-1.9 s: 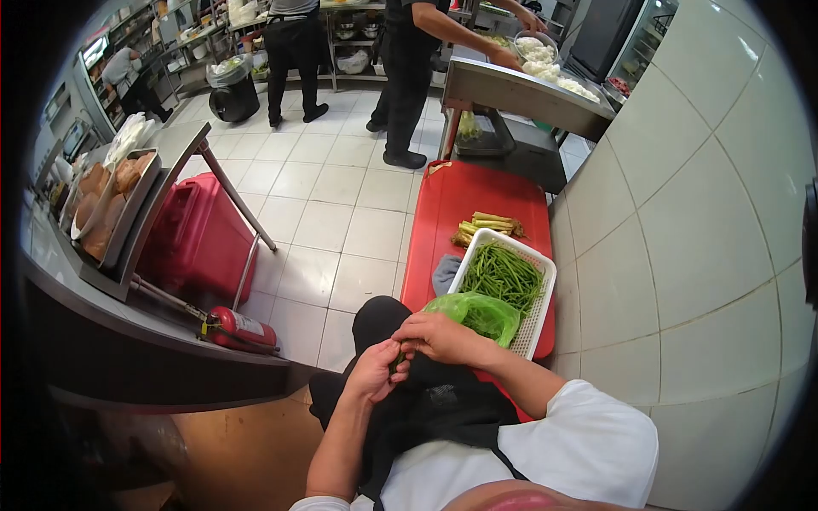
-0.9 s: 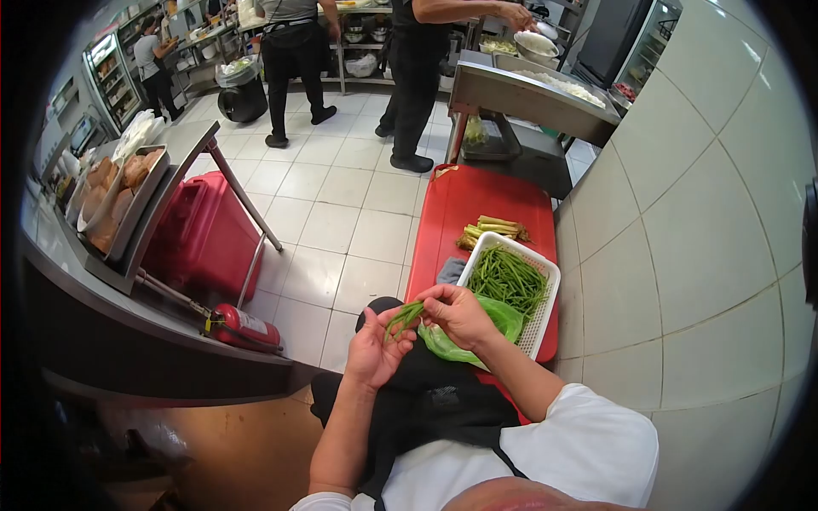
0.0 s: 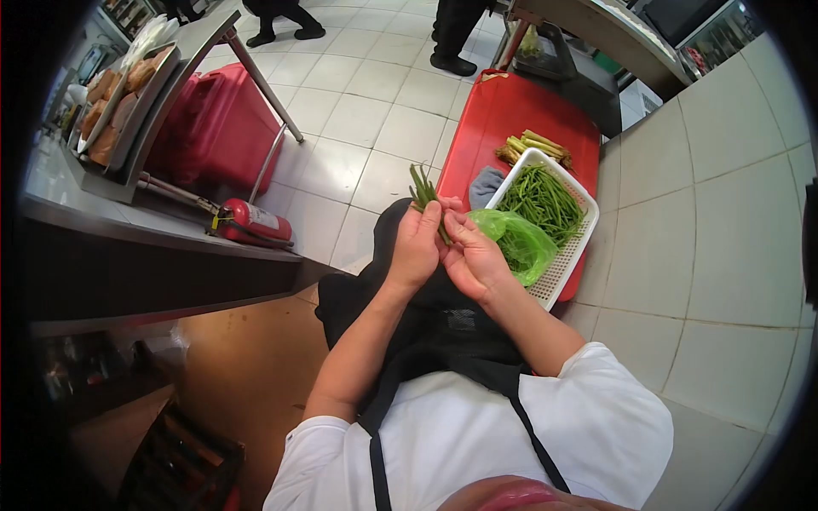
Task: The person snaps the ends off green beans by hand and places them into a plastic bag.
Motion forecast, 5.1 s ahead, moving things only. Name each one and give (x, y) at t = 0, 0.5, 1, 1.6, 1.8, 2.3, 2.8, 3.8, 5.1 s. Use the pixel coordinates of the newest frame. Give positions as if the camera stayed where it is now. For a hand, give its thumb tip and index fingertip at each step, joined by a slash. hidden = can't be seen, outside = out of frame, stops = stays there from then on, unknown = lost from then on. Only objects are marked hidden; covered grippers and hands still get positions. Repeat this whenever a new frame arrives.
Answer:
small bunch of green beans: (429, 204) (406, 205) (433, 218) (424, 228) (424, 225) (343, 205) (355, 225) (429, 233) (435, 243)
left hand: (432, 202)/(451, 204) (409, 203)/(424, 202) (439, 229)/(450, 234) (432, 229)/(445, 227) (430, 228)/(442, 227) (349, 209)/(364, 214) (360, 229)/(373, 234) (436, 240)/(443, 251) (442, 253)/(449, 264)
right hand: (453, 214)/(446, 208) (485, 207)/(477, 206) (439, 219)/(440, 209) (443, 222)/(440, 215) (444, 221)/(441, 209) (479, 197)/(479, 192) (413, 227)/(409, 226) (465, 241)/(463, 231) (465, 239)/(464, 231)

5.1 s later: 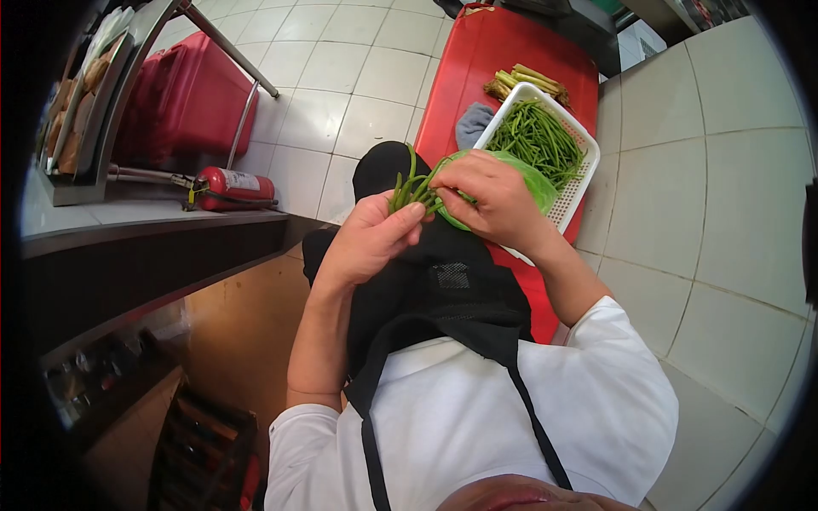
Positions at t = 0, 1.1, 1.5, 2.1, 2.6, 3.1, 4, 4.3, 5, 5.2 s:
small bunch of green beans: (410, 194) (402, 197) (402, 202) (398, 211) (405, 204) (427, 208) (395, 213) (428, 214) stops
left hand: (419, 205)/(429, 218) (411, 204)/(419, 217) (403, 207)/(418, 230) (402, 214)/(416, 236) (405, 208)/(421, 231) (426, 212)/(432, 239) (386, 209)/(396, 239) (425, 217)/(428, 244) (442, 218)/(443, 241) (445, 222)/(446, 243)
right hand: (446, 188)/(444, 178) (501, 204)/(501, 197) (484, 184)/(480, 170) (462, 165)/(458, 154) (442, 200)/(442, 189) (481, 162)/(479, 157) (430, 208)/(424, 197) (479, 156)/(470, 156) (492, 186)/(489, 170) (455, 211)/(448, 196)

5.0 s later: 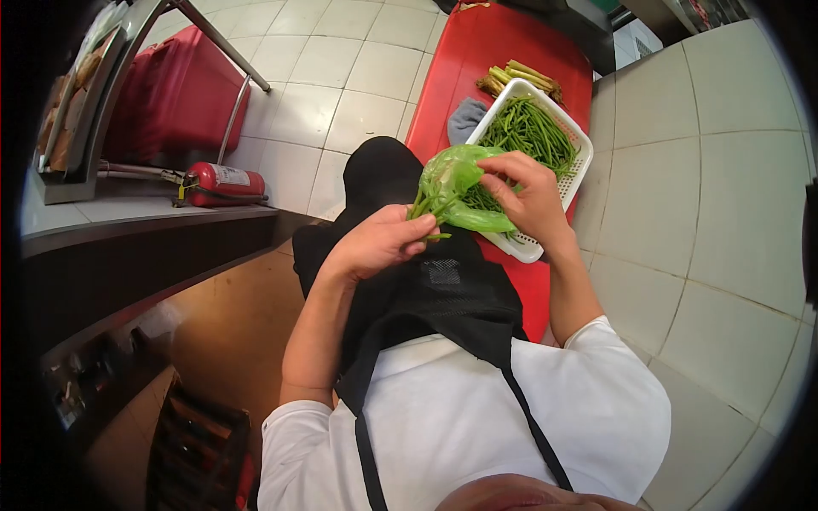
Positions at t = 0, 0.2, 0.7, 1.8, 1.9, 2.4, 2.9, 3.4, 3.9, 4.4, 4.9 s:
small bunch of green beans: (427, 212) (423, 212) (418, 221) (424, 223) (425, 224) (427, 229) (428, 235) (443, 229) (426, 227) (413, 204) (405, 202)
left hand: (435, 215)/(435, 237) (437, 218)/(438, 240) (431, 226)/(433, 247) (431, 231)/(419, 248) (430, 231)/(417, 248) (434, 233)/(435, 254) (436, 238)/(427, 258) (450, 236)/(442, 245) (442, 236)/(435, 239) (424, 214)/(431, 222) (415, 209)/(418, 221)
right hand: (485, 182)/(483, 166) (448, 208)/(441, 192) (440, 215)/(431, 206) (442, 222)/(437, 213) (442, 221)/(439, 215) (489, 200)/(486, 185) (441, 217)/(433, 210) (482, 177)/(481, 169) (434, 226)/(430, 210) (459, 196)/(462, 194) (441, 208)/(440, 199)

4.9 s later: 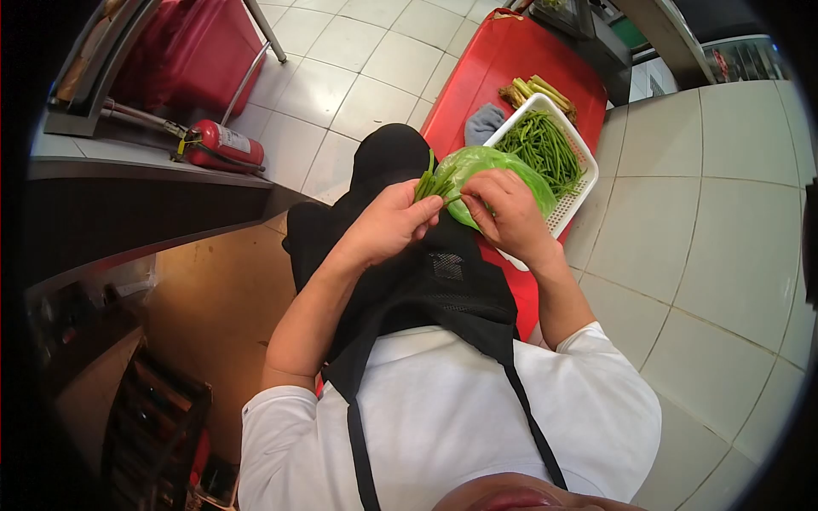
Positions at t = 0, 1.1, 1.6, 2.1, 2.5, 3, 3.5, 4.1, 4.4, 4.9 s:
small bunch of green beans: (432, 189) (450, 195) (450, 196) (521, 164) hidden hidden hidden hidden hidden hidden
green plastic bag: (493, 184) (493, 184) (493, 184) (493, 184) (493, 184) (516, 190) (521, 196) (514, 188) (528, 190) (510, 190)
left hand: (440, 197)/(440, 210) (457, 205)/(460, 213) (454, 203)/(464, 206) (419, 168)/(452, 189) (422, 171)/(447, 183) (471, 186)/(458, 163) (486, 171)/(492, 167) (459, 167)/(472, 167) (489, 187)/(491, 159) (469, 168)/(479, 152)
right hand: (467, 200)/(469, 191) (460, 211)/(461, 168) (462, 186)/(463, 179) (534, 149)/(529, 150) (583, 146)/(579, 146) (490, 212)/(489, 207) (497, 215)/(497, 223) (512, 221)/(507, 212) (522, 193)/(524, 186) (494, 189)/(509, 172)

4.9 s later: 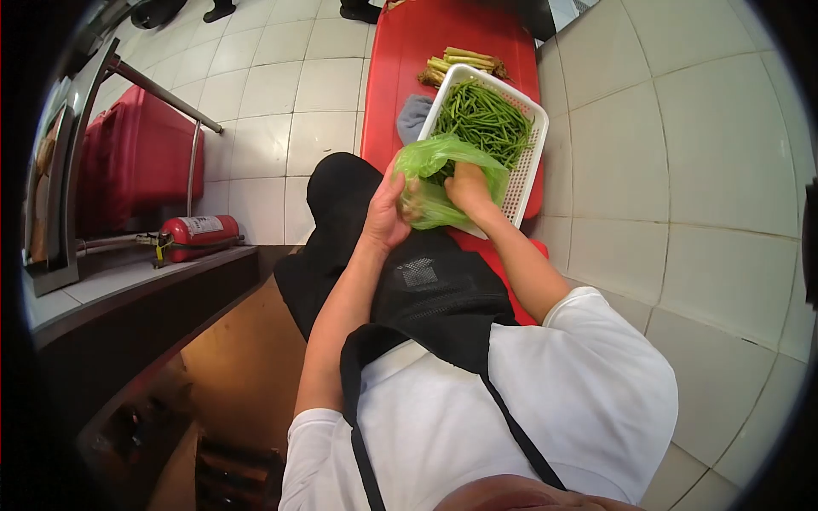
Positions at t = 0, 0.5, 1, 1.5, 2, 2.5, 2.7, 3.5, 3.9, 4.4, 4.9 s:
left hand: (401, 174)/(409, 152) (396, 175)/(399, 154) (396, 173)/(400, 154) (405, 184)/(377, 159) (438, 199)/(424, 156) (433, 199)/(420, 155) (429, 194)/(421, 153) (438, 202)/(437, 188) (448, 219)/(445, 206) stops
right hand: (445, 177)/(454, 154) (458, 188)/(456, 162) (457, 182)/(450, 172) (470, 169)/(456, 153) (440, 197)/(444, 166) (449, 193)/(446, 170) (451, 182)/(448, 162) (473, 180)/(462, 165) (469, 182)/(457, 172) (459, 178)/(452, 173) (464, 180)/(460, 167)

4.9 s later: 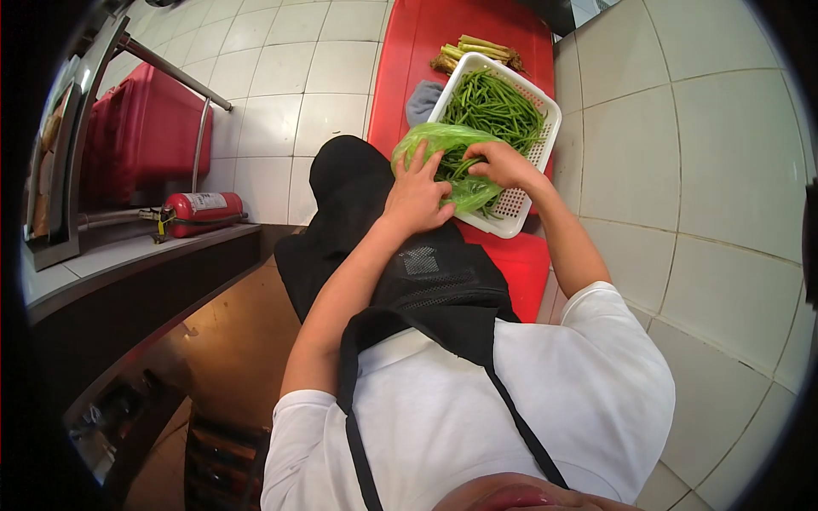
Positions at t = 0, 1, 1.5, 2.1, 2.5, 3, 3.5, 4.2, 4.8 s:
small bunch of green beans: (465, 169) (444, 168) (426, 163) (424, 157) (422, 160) (415, 159) (408, 152) (370, 144) (365, 152)
left hand: (450, 206)/(445, 194) (446, 164)/(461, 159) (423, 153)/(434, 147) (424, 156)/(439, 146) (429, 159)/(440, 147) (427, 161)/(434, 145) (416, 145)/(420, 134) (368, 132)/(374, 112) (369, 143)/(375, 125)
right hand: (470, 170)/(467, 157) (449, 168)/(439, 177) (453, 176)/(450, 176) (434, 173)/(433, 159) (435, 171)/(440, 166) (432, 171)/(438, 175) (429, 166)/(433, 168) (426, 161)/(428, 150) (404, 163)/(406, 154)

